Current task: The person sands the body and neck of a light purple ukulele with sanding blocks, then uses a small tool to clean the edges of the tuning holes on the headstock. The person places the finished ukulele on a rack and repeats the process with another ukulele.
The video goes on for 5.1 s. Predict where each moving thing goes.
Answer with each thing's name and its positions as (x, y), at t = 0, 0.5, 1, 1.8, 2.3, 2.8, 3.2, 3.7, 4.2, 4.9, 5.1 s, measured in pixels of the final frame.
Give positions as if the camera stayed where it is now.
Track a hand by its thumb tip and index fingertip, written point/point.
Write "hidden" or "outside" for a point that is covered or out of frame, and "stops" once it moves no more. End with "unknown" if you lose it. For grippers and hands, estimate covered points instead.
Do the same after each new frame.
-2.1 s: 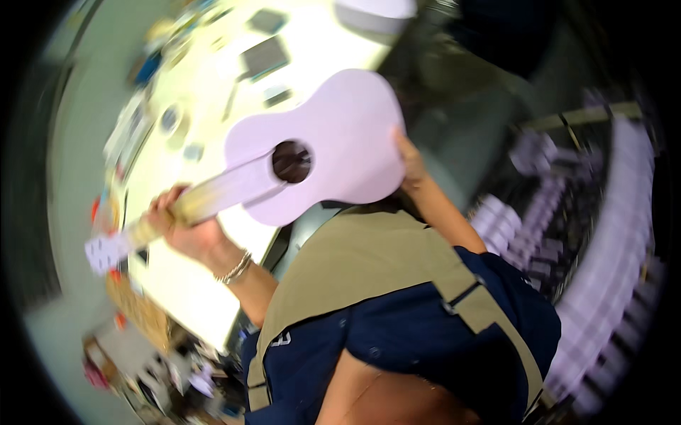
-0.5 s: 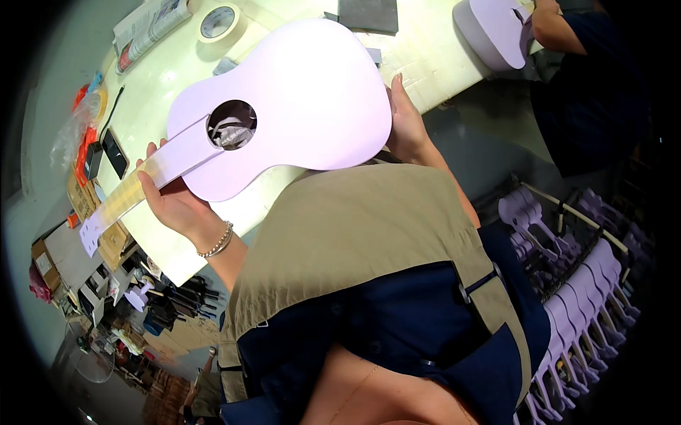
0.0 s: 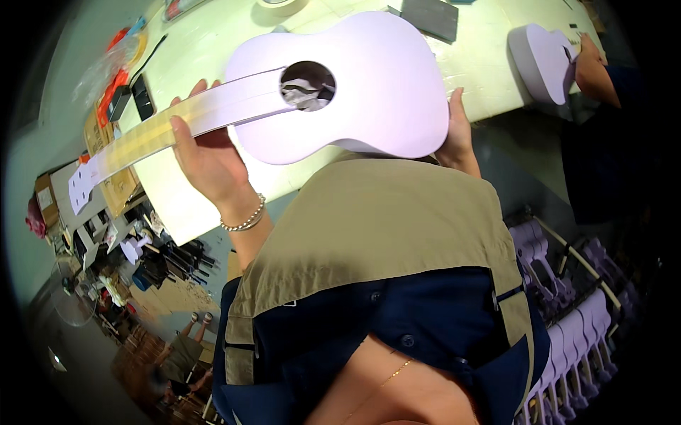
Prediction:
light purple ukulele: (338, 87) (345, 91) (338, 111) (351, 88) (303, 92) (281, 109) (222, 133) (250, 114) (276, 131) (329, 86) (314, 83)
left hand: (169, 122)/(180, 98) (171, 122)/(184, 91) (176, 115)/(179, 89) (262, 169)/(207, 66) (155, 143)/(147, 126) (163, 166)/(174, 156) (161, 175)/(168, 171) (148, 183)/(155, 165) (156, 160)/(141, 156) (248, 76)/(231, 33) (212, 80)/(225, 47)
right hand: (460, 88)/(413, 83) (462, 91)/(416, 88) (454, 89)/(416, 97) (393, 105)/(402, 76) (394, 131)/(408, 83) (372, 141)/(398, 64) (329, 168)/(334, 27) (363, 109)/(359, 36) (350, 128)/(367, 56) (346, 125)/(371, 47) (350, 116)/(377, 47)

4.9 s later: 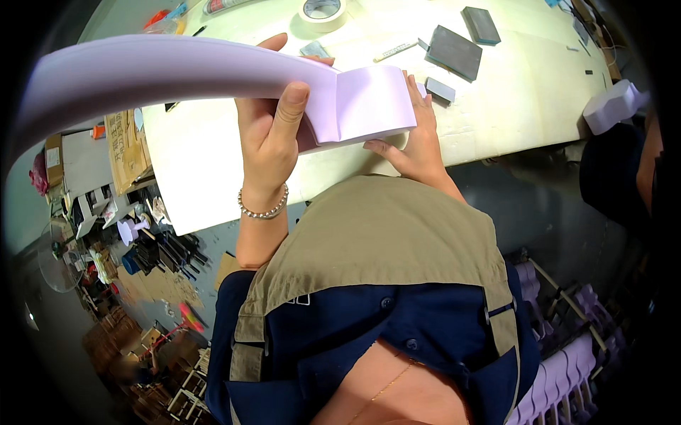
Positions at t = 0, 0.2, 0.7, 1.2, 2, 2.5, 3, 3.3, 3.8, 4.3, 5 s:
light purple ukulele: (360, 106) (345, 101) (323, 106) (329, 111) (312, 100) (312, 116) (303, 116) stops
small gray sanding block: (441, 90) (441, 90) (441, 90) (441, 90) (441, 90) (441, 90) (402, 107) (376, 110) (381, 113) (375, 105) (386, 117)
left hand: (296, 83)/(284, 40) (262, 79)/(274, 51) (180, 123)/(219, 89) (229, 107)/(213, 96) (183, 121)/(202, 111) (205, 130)/(219, 122) (214, 116)/(223, 115) (217, 107)/(226, 110) stops
right hand: (366, 145)/(400, 77) (370, 138)/(405, 77) (409, 132)/(415, 110) (407, 137)/(416, 114) (465, 118)/(416, 93) (413, 115)/(416, 101) (395, 109)/(400, 91) (370, 129)/(365, 112) (376, 130)/(372, 114) (376, 126)/(370, 111) (385, 130)/(381, 117)

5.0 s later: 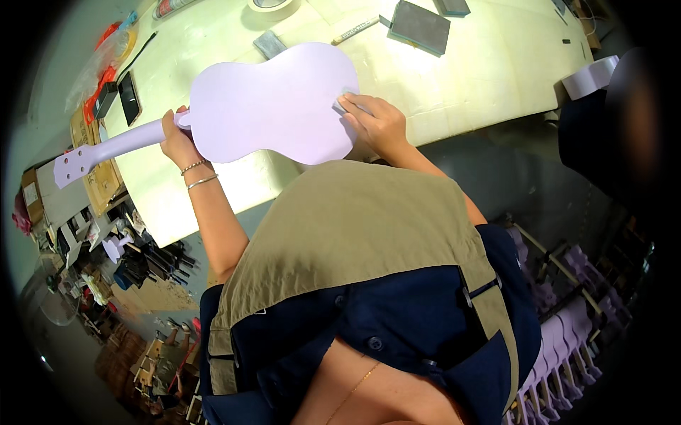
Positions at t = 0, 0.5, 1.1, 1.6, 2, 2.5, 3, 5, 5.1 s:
light purple ukulele: (266, 106) (276, 128) (276, 128) (276, 127) (280, 129) (277, 125) (276, 122) (281, 127) (281, 127)
small gray sanding block: (345, 103) (347, 102) (342, 96) (342, 92) (372, 71) (356, 87) (353, 81) (425, 78) (425, 78)
large dark sanding block with blue foam: (419, 28) (419, 28) (419, 28) (419, 28) (419, 28) (419, 28) (419, 28) (345, 101) (346, 101)
left hand: (171, 112)/(182, 111) (186, 161)/(189, 158) (192, 172)/(192, 166) (192, 172)/(194, 165) (191, 169)/(194, 162) (191, 166)/(192, 157) (190, 163)/(191, 155) (236, 126)/(209, 124) (236, 126)/(209, 124)
right hand: (349, 113)/(343, 101) (345, 113)/(342, 98) (343, 110)/(339, 98) (343, 107)/(340, 97) (369, 82)/(365, 75) (354, 109)/(346, 95) (353, 103)/(343, 91) (337, 134)/(318, 105) (342, 134)/(322, 106)

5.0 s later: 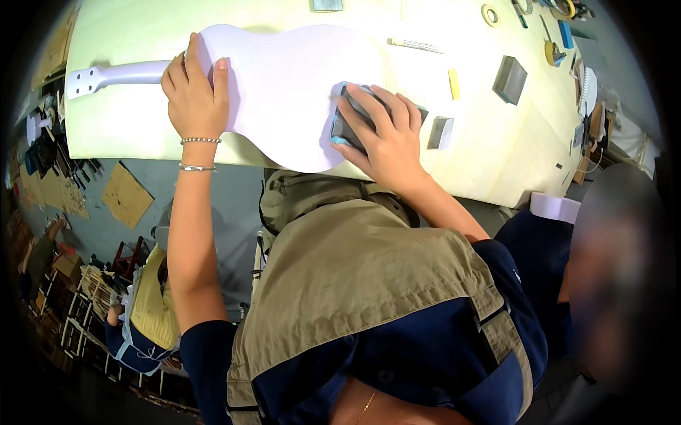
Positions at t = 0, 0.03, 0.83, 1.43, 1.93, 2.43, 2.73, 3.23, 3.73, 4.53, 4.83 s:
light purple ukulele: (277, 90) (277, 90) (276, 92) (276, 93) (272, 82) (266, 65) (276, 75) (287, 90) (305, 107) (313, 103) (311, 106)
large dark sanding block with blue foam: (375, 119) (375, 118) (371, 119) (376, 120) (481, 85) stops
left hand: (227, 60)/(197, 37) (227, 59)/(197, 37) (227, 61)/(198, 37) (226, 61)/(197, 38) (228, 57)/(199, 34) (163, 45)/(126, 88) (155, 38)/(127, 54) (117, 59)/(121, 33) (104, 77)/(118, 37) (192, 26)/outside outside
right hand: (337, 140)/(341, 99) (342, 143)/(346, 104) (336, 143)/(342, 105) (339, 141)/(342, 107) (316, 74)/(346, 28) (397, 87)/(411, 75) (385, 110)/(374, 93) (327, 69)/(380, 34) (397, 119)/(428, 104) (396, 158)/(399, 129) (429, 126)/(449, 128)

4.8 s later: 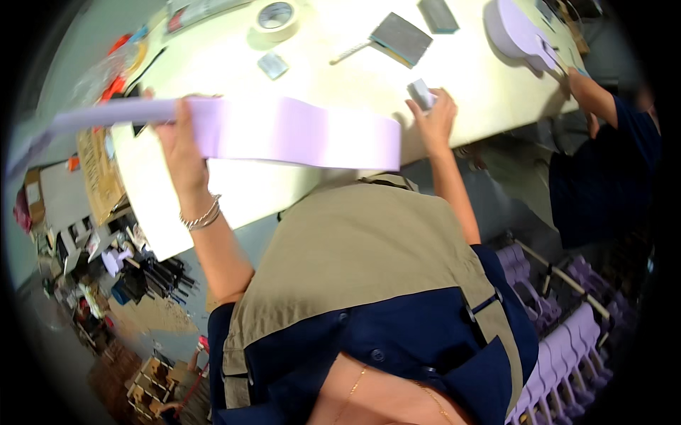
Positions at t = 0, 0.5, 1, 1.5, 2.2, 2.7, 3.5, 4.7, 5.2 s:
light purple ukulele: (287, 133) (292, 128) (298, 94) (326, 72) (344, 67) (341, 67) (337, 56) (342, 67) (336, 59)
small gray sanding block: (421, 95) (364, 33) (303, 16) outside outside outside outside outside (379, 36)
left hand: (184, 102)/(155, 93) (235, 73)/(186, 46) (214, 9)/outside outside outside outside outside outside (331, 5)/outside
right hand: (412, 102)/(428, 92) (380, 42)/(362, 32) (323, 35)/(279, 26) outside (332, 14)/outside (326, 12)/outside (322, 6)/outside (323, 4)/outside (391, 73)/(403, 49)

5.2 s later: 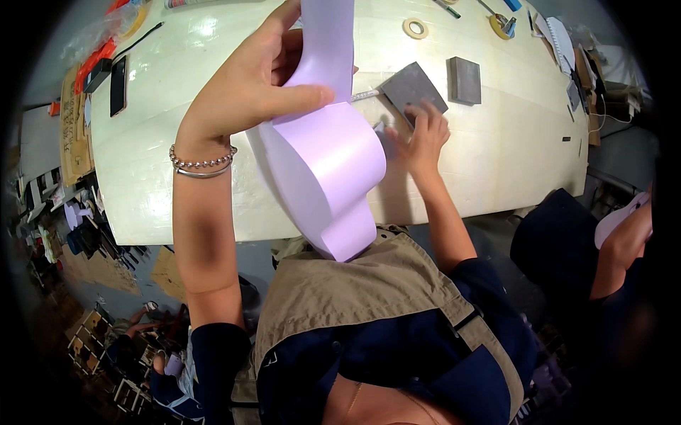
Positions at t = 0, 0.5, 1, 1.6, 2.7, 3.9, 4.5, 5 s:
light purple ukulele: (325, 161) (324, 162) (321, 149) (291, 162) (276, 167) (305, 167) (257, 214) (297, 190)
large dark sanding block with blue foam: (413, 91) (453, 59) (342, 16) (424, 99) (438, 106) stops
left hand: (342, 88)/(341, 4) outside/(334, 8) outside/(306, 9) (288, 64)/(283, 5) (109, 218)/(116, 146) (108, 189)/(131, 138) (88, 217)/(111, 162) (120, 230)/(139, 167)
right hand: (389, 128)/(412, 107) (434, 81)/(464, 14) (324, 23)/outside (416, 114)/(442, 87) (368, 195)/(378, 162) (422, 163)/(393, 139) (522, 188)/(509, 131) (429, 172)/(394, 150)

